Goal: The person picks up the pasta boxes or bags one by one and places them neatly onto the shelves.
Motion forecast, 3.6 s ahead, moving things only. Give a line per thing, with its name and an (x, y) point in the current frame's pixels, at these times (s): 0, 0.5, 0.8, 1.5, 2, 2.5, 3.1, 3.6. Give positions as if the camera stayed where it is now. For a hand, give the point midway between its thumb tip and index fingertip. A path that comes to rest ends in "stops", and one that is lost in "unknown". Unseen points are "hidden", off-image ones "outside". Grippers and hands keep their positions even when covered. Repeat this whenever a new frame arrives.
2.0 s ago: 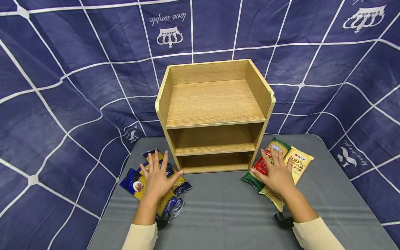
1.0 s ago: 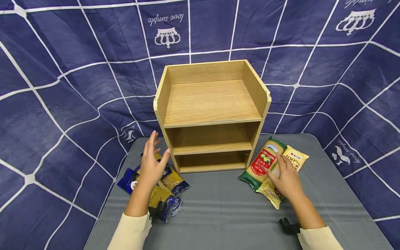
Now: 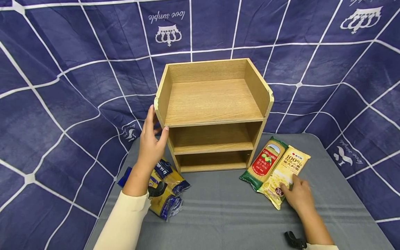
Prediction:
left hand: (156, 117) (155, 109) (157, 108) stops
right hand: (289, 181) (289, 181) (285, 186) (280, 183) (280, 186) (281, 188) (290, 190) (289, 184)

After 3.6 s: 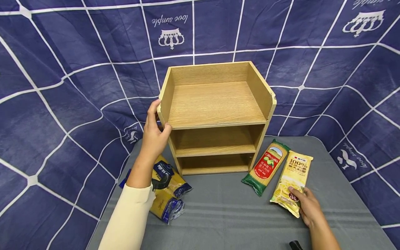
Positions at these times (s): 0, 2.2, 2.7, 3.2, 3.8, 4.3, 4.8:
yellow spaghetti bag: (292, 181) hidden hidden hidden (295, 156) (295, 151) (295, 144)

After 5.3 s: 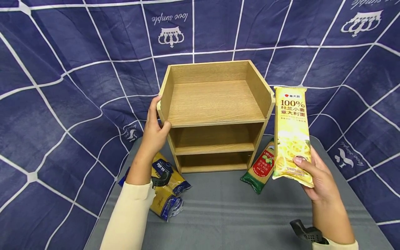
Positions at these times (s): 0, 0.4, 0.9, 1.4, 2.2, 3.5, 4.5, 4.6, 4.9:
yellow spaghetti bag: (292, 134) (292, 128) (295, 122) (295, 117) (286, 115) (259, 123) stops
right hand: (297, 150) (297, 146) (301, 138) (301, 136) (292, 133) (267, 140) (265, 137) stops

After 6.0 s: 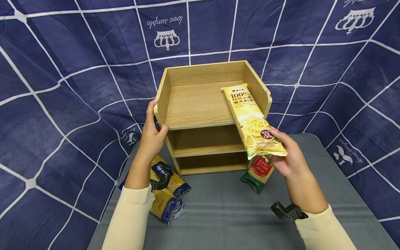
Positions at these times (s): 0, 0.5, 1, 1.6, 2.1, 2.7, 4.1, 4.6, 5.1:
yellow spaghetti bag: (250, 119) (249, 118) (246, 115) (247, 113) (246, 113) (244, 108) (242, 103) stops
right hand: (266, 129) (269, 139) (265, 133) (269, 133) (256, 139) (252, 130) (250, 123) (264, 128) (268, 142)

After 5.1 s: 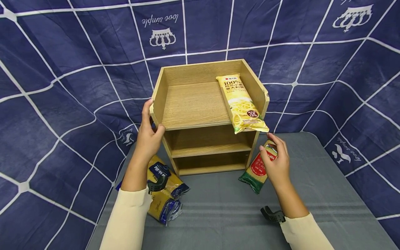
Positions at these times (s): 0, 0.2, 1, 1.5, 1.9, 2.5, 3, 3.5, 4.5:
right hand: (265, 141) (266, 146) (266, 160) (269, 169) (267, 172) (268, 172) (263, 172) (259, 172) (258, 170)

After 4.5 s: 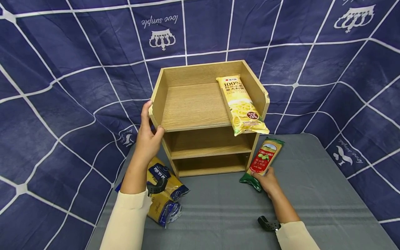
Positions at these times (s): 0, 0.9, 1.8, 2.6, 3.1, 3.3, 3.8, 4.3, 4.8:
right hand: (258, 171) (260, 173) (263, 173) (266, 173) (265, 173) (265, 173) (265, 173) (267, 174) (268, 172)

